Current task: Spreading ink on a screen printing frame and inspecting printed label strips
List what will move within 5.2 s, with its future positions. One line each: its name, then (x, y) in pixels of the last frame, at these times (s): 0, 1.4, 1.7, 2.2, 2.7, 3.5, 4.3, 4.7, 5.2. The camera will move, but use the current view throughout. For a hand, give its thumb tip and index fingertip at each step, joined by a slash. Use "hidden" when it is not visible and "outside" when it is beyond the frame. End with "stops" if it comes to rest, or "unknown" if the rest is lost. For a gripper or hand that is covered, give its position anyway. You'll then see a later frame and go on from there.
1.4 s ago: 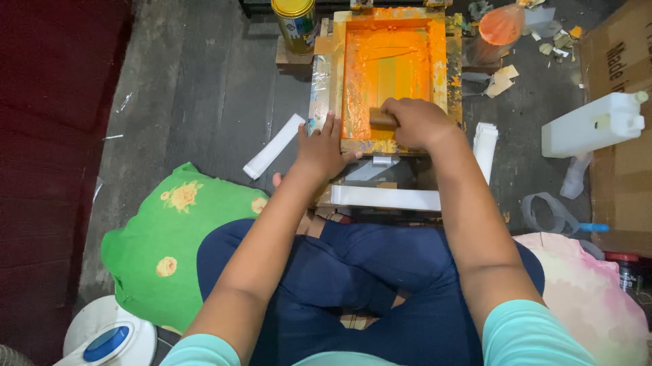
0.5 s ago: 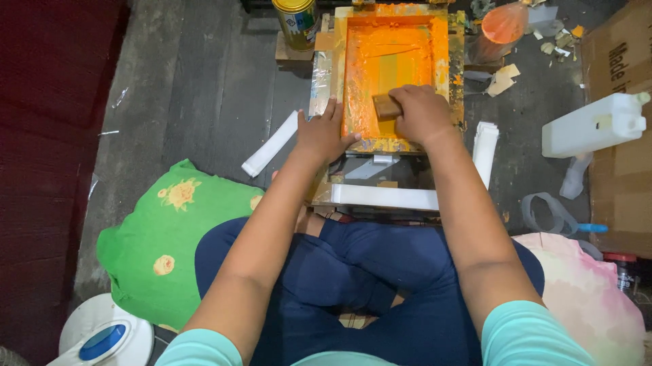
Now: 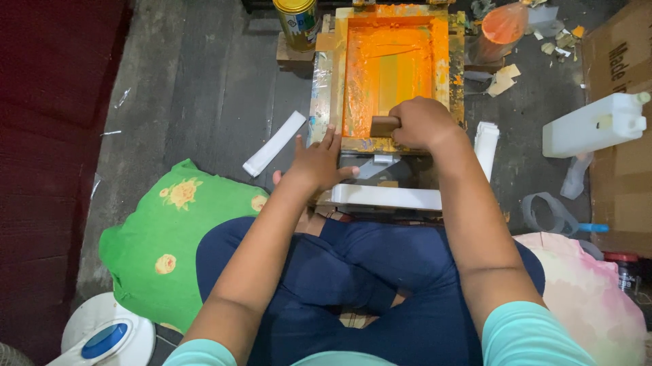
wooden squeegee: (388, 125) (393, 104) (392, 94) (392, 125) (395, 88) (386, 122) (386, 110) (386, 123) (390, 94)
left hand: (357, 167)/(337, 134) (359, 155)/(338, 123) (364, 132)/(341, 100) (359, 173)/(340, 137) (360, 140)/(342, 110) (360, 164)/(340, 129) (363, 141)/(343, 109) (361, 159)/(342, 127) (367, 126)/(345, 98)
right hand: (405, 130)/(400, 129) (407, 112)/(394, 104) (402, 102)/(393, 93) (403, 127)/(412, 133) (404, 98)/(395, 84) (399, 126)/(399, 125) (399, 124)/(392, 101) (403, 128)/(395, 125) (405, 109)/(393, 87)

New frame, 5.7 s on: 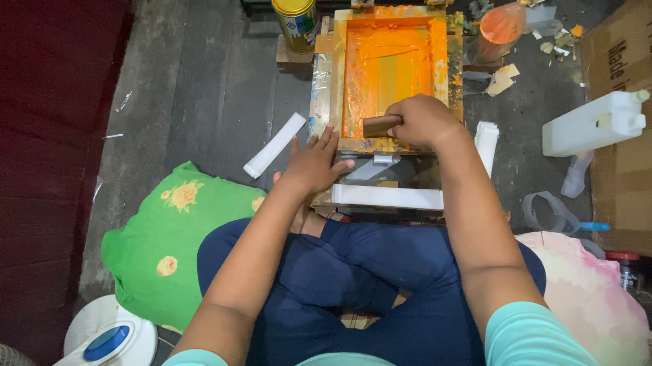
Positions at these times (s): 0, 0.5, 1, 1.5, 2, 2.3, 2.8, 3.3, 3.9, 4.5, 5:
wooden squeegee: (384, 125) (387, 100) (386, 128) (385, 95) (383, 126) (420, 131) (441, 130) (433, 140) (431, 137) (445, 118) (454, 100)
left hand: (354, 160)/(336, 134) (356, 129)/(338, 101) (354, 156)/(337, 127) (353, 139)/(337, 108) (353, 153)/(335, 122) (344, 173)/(333, 144) (345, 165)/(335, 143) (344, 161)/(335, 140) (346, 162)/(336, 141) (331, 147)/(325, 124) (368, 177)/(363, 165)
right hand: (396, 130)/(391, 124) (401, 108)/(392, 95) (396, 133)/(389, 127) (399, 102)/(392, 96) (398, 132)/(387, 121) (432, 146)/(426, 129) (456, 144)/(447, 124) (431, 166)/(434, 125) (420, 161)/(425, 125) (423, 145)/(433, 123) (423, 126)/(450, 101)

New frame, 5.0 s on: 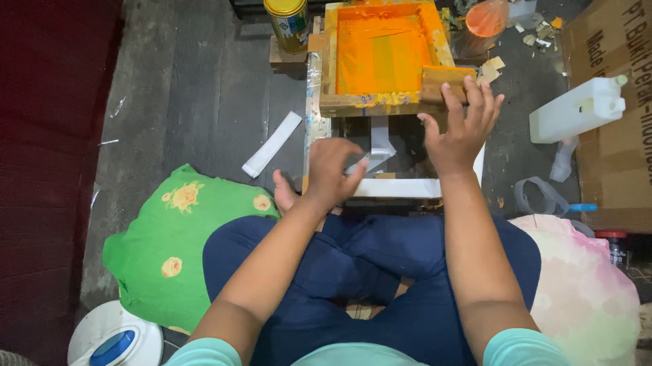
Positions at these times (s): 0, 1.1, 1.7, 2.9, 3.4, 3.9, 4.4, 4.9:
wooden squeegee: (446, 84) (446, 84) (447, 85) (444, 93) (432, 109) (429, 120) (432, 124) (432, 124)
orange-inked screen printing frame: (383, 58) (384, 59) (384, 61) (385, 66) (385, 70) (385, 77) stops
translucent label strip: (380, 135) (380, 139) (381, 141) (362, 157) (362, 146) (364, 144) (370, 141) (403, 145)
left hand: (367, 162)/(362, 152) (390, 191)/(381, 167) (391, 198)/(386, 176) (346, 158)/(342, 143) (329, 141)/(324, 123) (332, 143)/(327, 129) (335, 146)/(332, 139) (350, 149)/(357, 148)
right hand: (417, 112)/(442, 85) (417, 112)/(444, 85) (416, 112)/(444, 87) (413, 122)/(438, 95) (419, 137)/(426, 104) (420, 147)/(416, 117) (352, 172)/(364, 120) (372, 161)/(372, 146)

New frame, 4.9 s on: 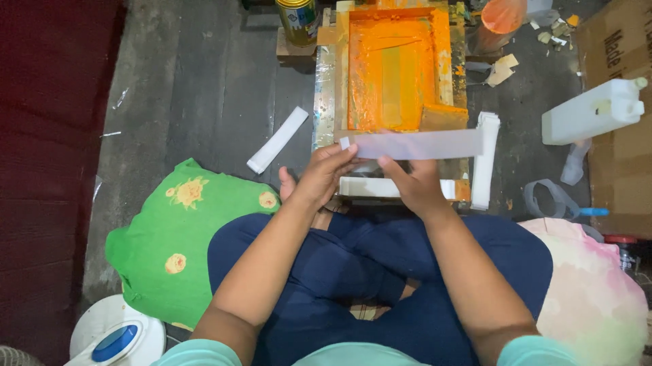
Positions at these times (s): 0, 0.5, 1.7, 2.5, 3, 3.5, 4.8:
translucent label strip: (412, 145) (427, 175) (395, 157) (350, 141) (346, 139) (348, 137) (343, 154)
left hand: (355, 147)/(362, 145) (372, 164)/(372, 162) (335, 137)/(340, 138) (296, 123)/(299, 119) (294, 123)/(296, 118) (327, 129)/(339, 109) (372, 154)/(385, 152)
right hand: (378, 160)/(379, 145) (378, 162)/(378, 142) (388, 152)/(386, 139) (393, 150)/(389, 136) (401, 144)/(395, 130) (409, 140)/(408, 133) (356, 158)/(368, 163)

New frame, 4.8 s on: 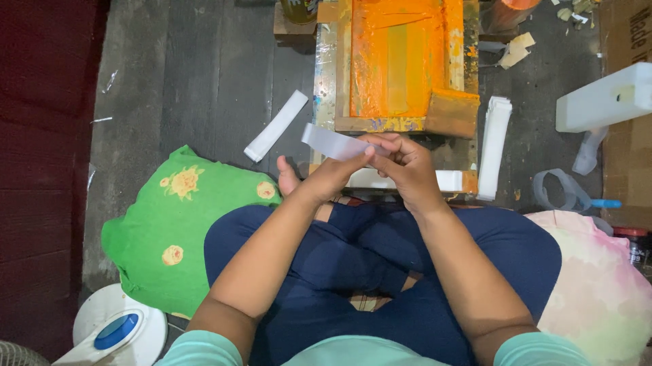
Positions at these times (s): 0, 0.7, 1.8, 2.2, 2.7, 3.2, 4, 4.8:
translucent label strip: (344, 145) (340, 141) (375, 134) (392, 132) (406, 125) (405, 125) (401, 120) (407, 117)
left hand: (376, 145)/(390, 143) (361, 133)/(383, 132) (354, 124)/(374, 117) (362, 125)/(372, 119) (351, 125)/(354, 117) (346, 125)/(349, 116) (344, 126)/(341, 123) (346, 133)/(342, 128)
right hand: (359, 150)/(371, 155) (385, 146)/(392, 149) (444, 122)/(448, 126) (466, 113)/(468, 122) (483, 115)/(479, 117) (472, 123)/(474, 118) (465, 127)/(471, 122) (468, 125)/(461, 95)

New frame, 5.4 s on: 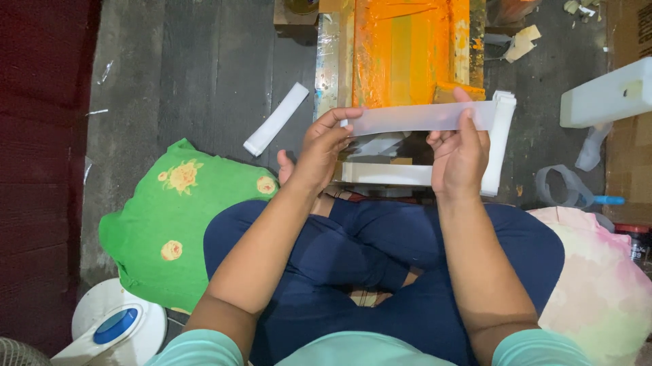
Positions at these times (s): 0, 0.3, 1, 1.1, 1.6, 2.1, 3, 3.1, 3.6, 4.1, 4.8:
translucent label strip: (419, 118) (419, 121) (433, 133) (435, 135) (451, 146) (450, 147) (431, 141) (425, 139) (390, 130) (366, 122) (354, 118)
left hand: (351, 127)/(361, 109) (351, 120)/(357, 104) (359, 124)/(360, 114) (361, 125)/(362, 119) (378, 145)/(373, 150) (384, 148)/(380, 159) (362, 132)/(360, 142) (356, 127)/(355, 137) (324, 111)/(330, 119) (299, 102)/(311, 111) (290, 100)/(300, 107)
right hand: (472, 111)/(459, 91) (470, 112)/(458, 91) (420, 123)/(414, 111) (414, 124)/(409, 113) (393, 138)/(390, 127) (391, 141)/(387, 131) (404, 131)/(400, 123) (405, 129)/(404, 121) (406, 129)/(406, 119) (407, 128)/(406, 117) (416, 126)/(410, 113)

